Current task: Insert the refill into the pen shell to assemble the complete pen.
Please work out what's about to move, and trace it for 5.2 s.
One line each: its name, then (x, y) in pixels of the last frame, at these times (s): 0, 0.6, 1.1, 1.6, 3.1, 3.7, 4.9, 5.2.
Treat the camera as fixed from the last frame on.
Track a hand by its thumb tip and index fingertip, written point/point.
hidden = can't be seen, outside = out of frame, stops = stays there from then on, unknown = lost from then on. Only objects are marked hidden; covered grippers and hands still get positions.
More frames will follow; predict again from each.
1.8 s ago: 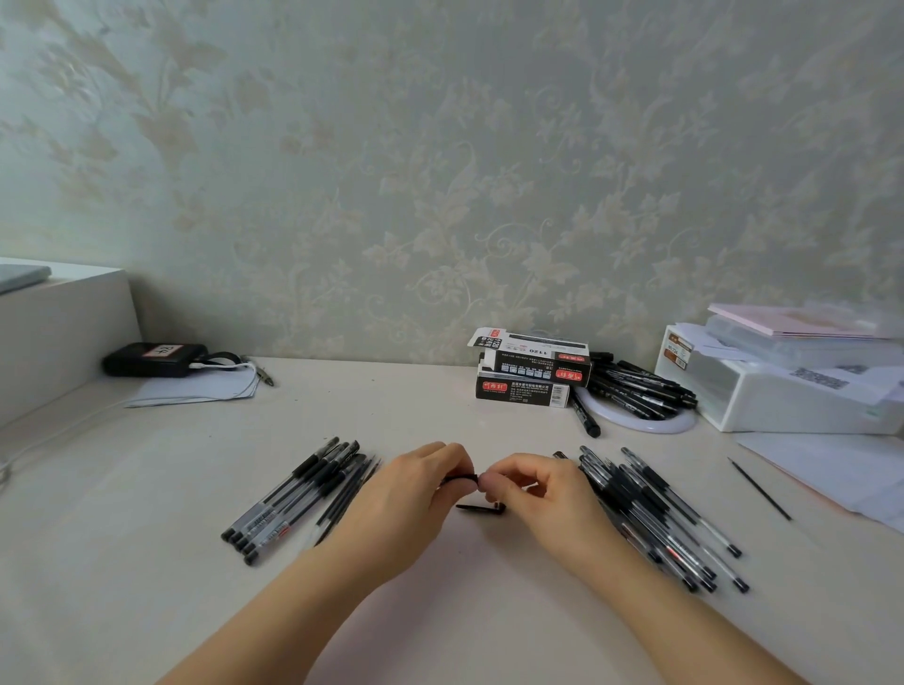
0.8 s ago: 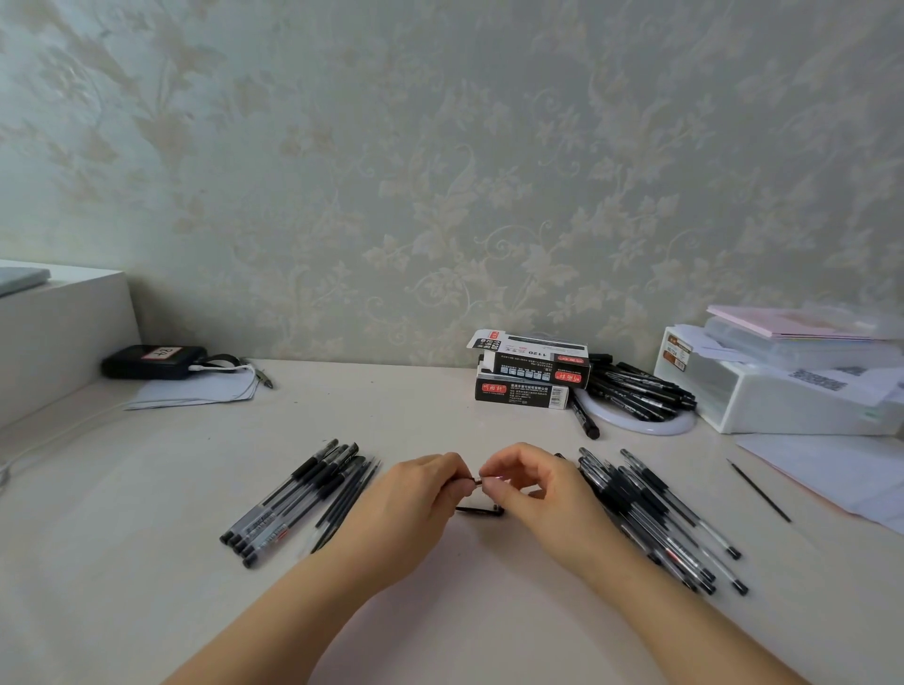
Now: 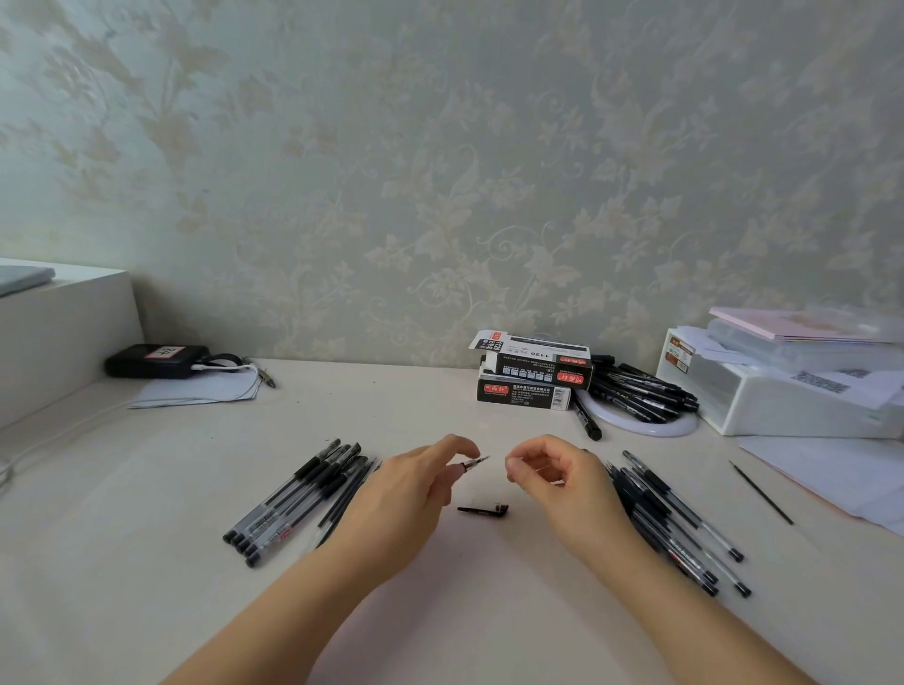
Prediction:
clear pen barrel with black grip: (460, 468) (452, 478) (466, 479) (447, 462) (408, 472) (455, 471) stops
silver pen nose cone: (510, 460) (473, 517) stops
black ink refill: (479, 460) (474, 467) (494, 462) (608, 401) hidden hidden hidden hidden
black ink refill: hidden hidden hidden hidden (418, 485) (497, 473) (518, 453) (486, 457)
left hand: (459, 462)/(481, 454) (460, 478)/(484, 457) (479, 480)/(501, 457) (457, 463)/(473, 442) (399, 477)/(387, 491) (477, 472)/(473, 470) (471, 478)/(485, 471) (469, 474)/(480, 464)
right hand: (506, 462)/(505, 464) (475, 515)/(459, 506) (491, 465)/(475, 465) (617, 409)/(607, 410) (523, 467)/(512, 457) (513, 451)/(499, 466) (545, 431)/(529, 445) (473, 504)/(475, 491)

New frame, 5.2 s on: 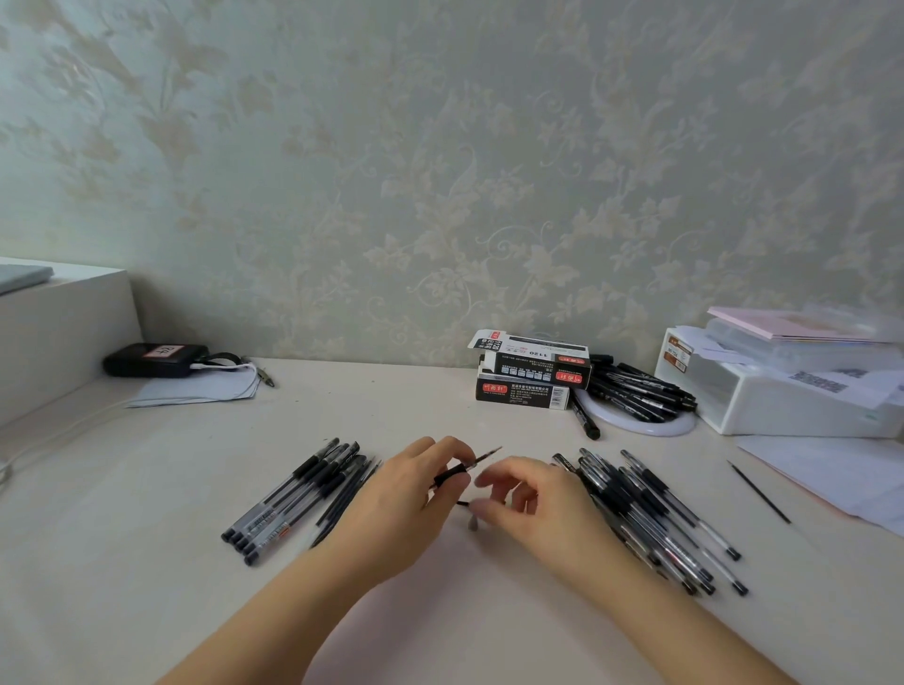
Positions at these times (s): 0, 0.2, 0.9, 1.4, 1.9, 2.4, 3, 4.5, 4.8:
clear pen barrel with black grip: (448, 475) (447, 476) (454, 484) (451, 485) (464, 483) (461, 485) (460, 482) (443, 479) (447, 478)
clear pen cap with black clip: (466, 504) (466, 504) (466, 504) (466, 504) (466, 504) (466, 504) (466, 504) (493, 478) (489, 481)
silver pen nose cone: (473, 523) (471, 521) (496, 470) (482, 481) (493, 484) (492, 483) (486, 480) (473, 472) (475, 474)
black ink refill: (484, 456) (478, 461) (485, 475) hidden hidden hidden hidden hidden hidden
left hand: (468, 473)/(479, 463) (465, 474)/(476, 464) (475, 484)/(488, 477) (468, 476)/(482, 478) (484, 482)/(492, 476) (483, 483)/(487, 477) (481, 480)/(485, 476) (458, 475)/(479, 464) (461, 476)/(483, 464)
right hand: (471, 503)/(474, 489) (466, 527)/(466, 518) (497, 468)/(489, 463) (489, 482)/(482, 477) (495, 456)/(499, 504) (492, 456)/(492, 495) (481, 476)/(484, 496) (500, 476)/(492, 470) (500, 475)/(488, 470)

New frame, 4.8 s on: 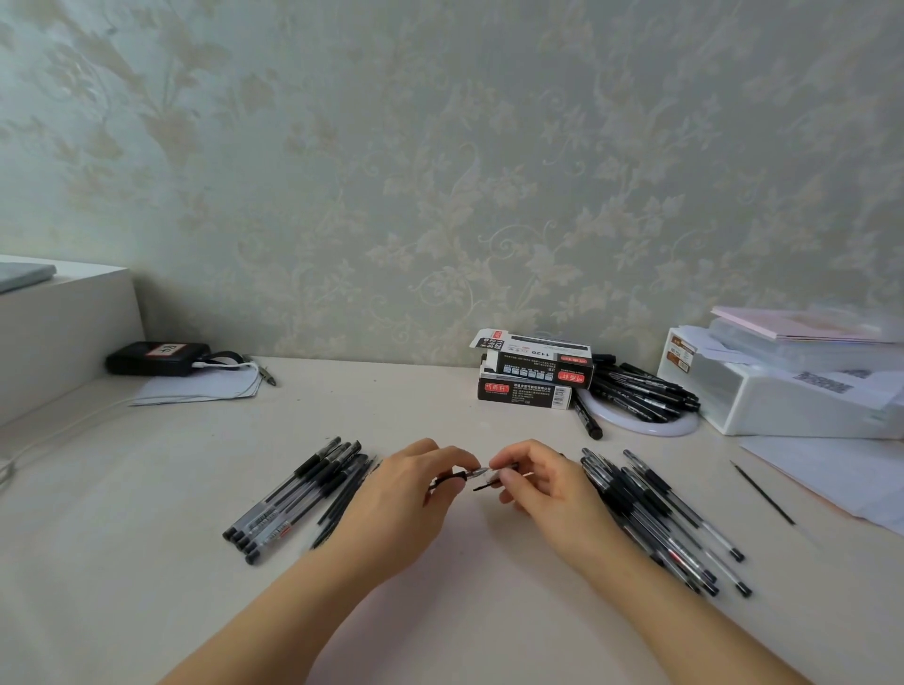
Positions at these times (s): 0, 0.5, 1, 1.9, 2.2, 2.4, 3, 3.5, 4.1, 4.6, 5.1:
clear pen barrel with black grip: (449, 477) (456, 485) (454, 486) (289, 484) (287, 486) hidden hidden hidden hidden hidden hidden
clear pen cap with black clip: (492, 480) (484, 484) (476, 486) (342, 439) (334, 443) hidden hidden hidden hidden hidden hidden
clear pen barrel with black grip: hidden hidden hidden hidden hidden hidden hidden hidden (456, 492) (460, 487) (443, 473)
clear pen cap with black clip: hidden hidden hidden hidden hidden hidden hidden hidden (478, 482) (478, 475) (498, 481)
left hand: (463, 475)/(485, 464) (471, 482)/(484, 472) (471, 484)/(478, 486) (317, 442)/(326, 440) (317, 441)/(329, 441) (387, 437)/(392, 426) (447, 481)/(459, 491) (461, 489)/(471, 500) (477, 484)/(478, 493) (490, 470)/(440, 506) (452, 467)/(436, 474)
right hand: (502, 475)/(490, 470) (495, 477)/(484, 474) (486, 484)/(478, 478) (485, 475)/(479, 470) (485, 475)/(477, 473) (517, 470)/(512, 464) (543, 476)/(554, 471) (525, 474)/(534, 483) (491, 473)/(490, 473) (492, 469)/(488, 477) (503, 488)/(503, 481)

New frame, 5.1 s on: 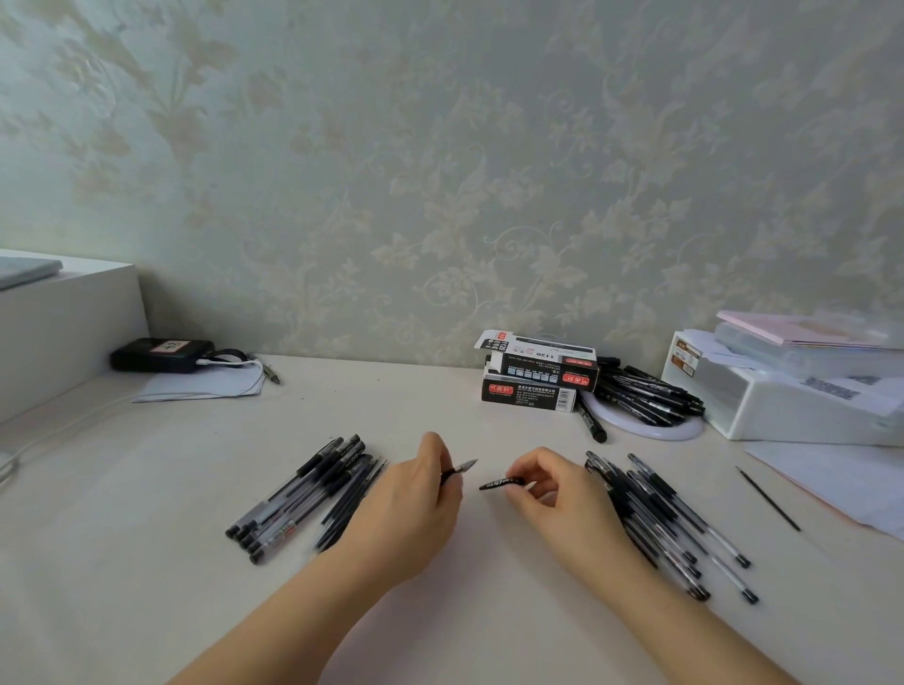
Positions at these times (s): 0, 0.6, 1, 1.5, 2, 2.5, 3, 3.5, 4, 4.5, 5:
clear pen barrel with black grip: (448, 475) (468, 492) (479, 491) (479, 488) (478, 487) (475, 481) (443, 479) (456, 473) (464, 479) (432, 457) (396, 476)
clear pen cap with black clip: (503, 483) (493, 523) stops
silver pen nose cone: (468, 465) (492, 491) (493, 488) (493, 485) (490, 485) (507, 472) (504, 500) stops
black ink refill: hidden hidden hidden hidden hidden (492, 477) (470, 468) (486, 462) (553, 451) hidden hidden
black ink refill: hidden hidden hidden hidden (446, 552) (446, 552) (416, 563) hidden hidden hidden (397, 541)
left hand: (456, 469)/(441, 475) (484, 490)/(478, 483) (481, 476)/(479, 498) (485, 476)/(482, 485) (483, 477)/(481, 488) (479, 471)/(477, 482) (458, 501)/(453, 479) (478, 476)/(468, 471) (477, 475)/(474, 485) (446, 466)/(440, 459) (415, 497)/(391, 495)
right hand: (507, 490)/(507, 483) (490, 479)/(489, 494) (490, 479)/(492, 490) (494, 476)/(495, 490) (489, 484)/(488, 480) (504, 472)/(500, 470) (505, 492)/(494, 495) (501, 466)/(497, 463) (601, 418)/(582, 430) (583, 451)/(580, 463) (556, 456)/(555, 445)

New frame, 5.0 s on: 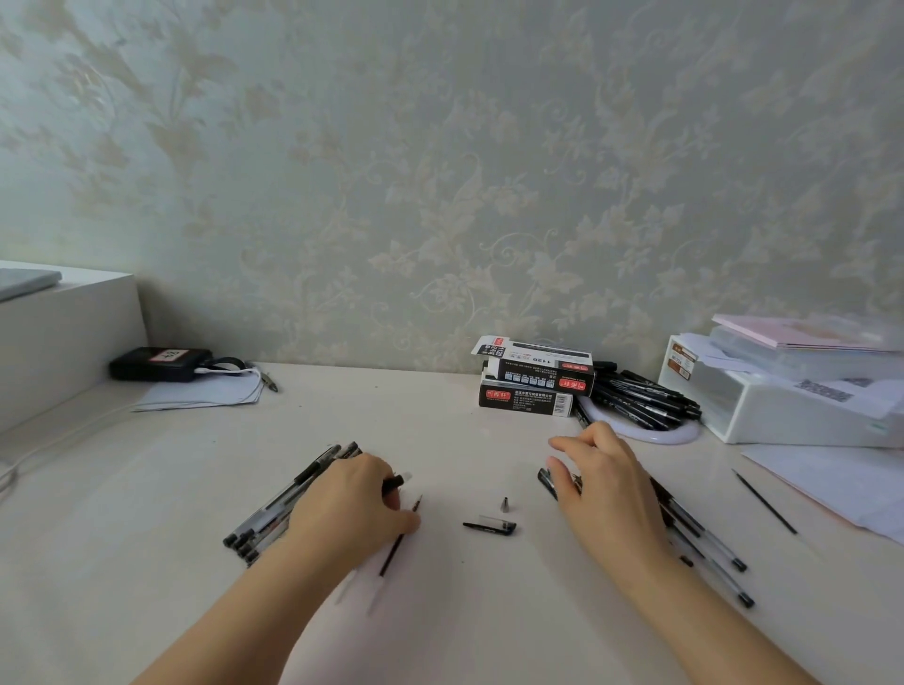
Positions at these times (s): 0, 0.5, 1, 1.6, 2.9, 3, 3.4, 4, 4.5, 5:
clear pen barrel with black grip: (393, 483) (426, 466) (463, 477) (445, 486) (455, 489) (457, 492) (462, 494) (473, 482) (466, 484) (467, 487)
silver pen nose cone: (504, 504) (504, 504) (504, 504) (504, 504) (499, 487) (510, 475) (495, 484) (498, 480) (490, 482) (489, 486)
black ink refill: (394, 548) (447, 472) (481, 488) (523, 466) (484, 478) (488, 481) hidden hidden hidden hidden
left hand: (412, 504)/(388, 503) (435, 472)/(422, 484) (483, 486)/(476, 496) (463, 481)/(477, 478) (471, 483)/(487, 474) (473, 486)/(489, 476) (479, 489)/(494, 479) (485, 484)/(497, 476) (480, 486)/(487, 480) (482, 490)/(488, 489)
right hand: (552, 461)/(551, 450) (477, 479)/(480, 476) (484, 485)/(481, 486) (569, 443)/(554, 455) (494, 487)/(495, 493) (507, 471)/(505, 475) (496, 478)/(491, 475) (497, 458)/(499, 504) (491, 466)/(489, 485) (486, 475)/(489, 498)

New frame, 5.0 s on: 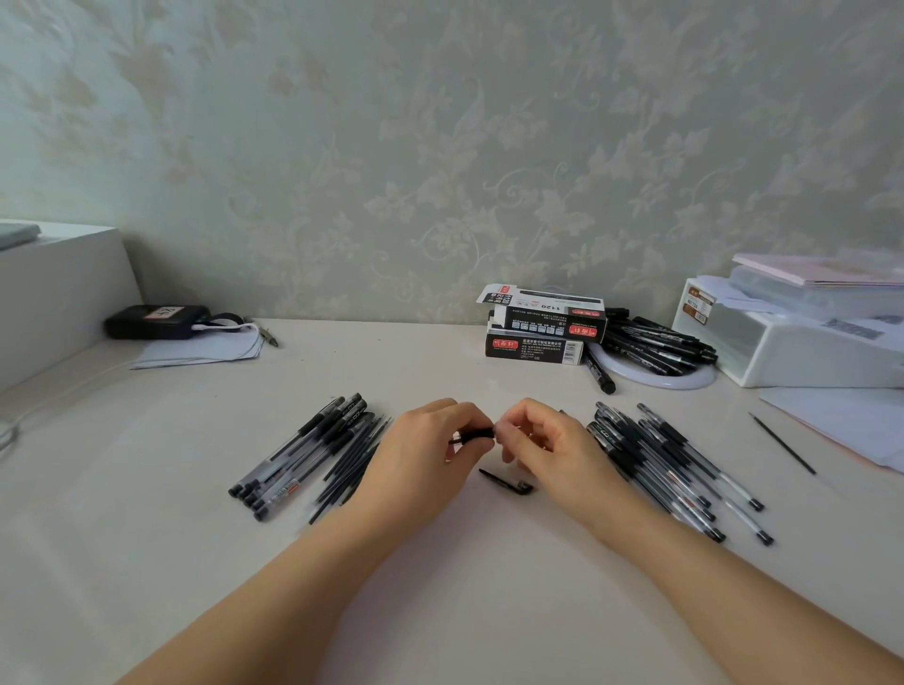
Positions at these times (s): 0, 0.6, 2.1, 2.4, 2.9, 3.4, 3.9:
clear pen barrel with black grip: (475, 434) (475, 434) (471, 444) (472, 444) (455, 416) (315, 408) hidden
clear pen cap with black clip: (507, 482) (507, 482) (509, 443) (508, 444) (489, 408) (335, 398) hidden
left hand: (490, 436)/(496, 435) (492, 437)/(496, 430) (482, 440)/(482, 443) (485, 439)/(485, 444) (468, 411)/(470, 411) (309, 404)/(318, 405) (352, 390)/(355, 392)
right hand: (494, 422)/(498, 444) (499, 416)/(506, 448) (495, 452)/(498, 437) (494, 454)/(497, 441) (487, 438)/(493, 405) (503, 429)/(498, 417) (516, 429)/(510, 424)

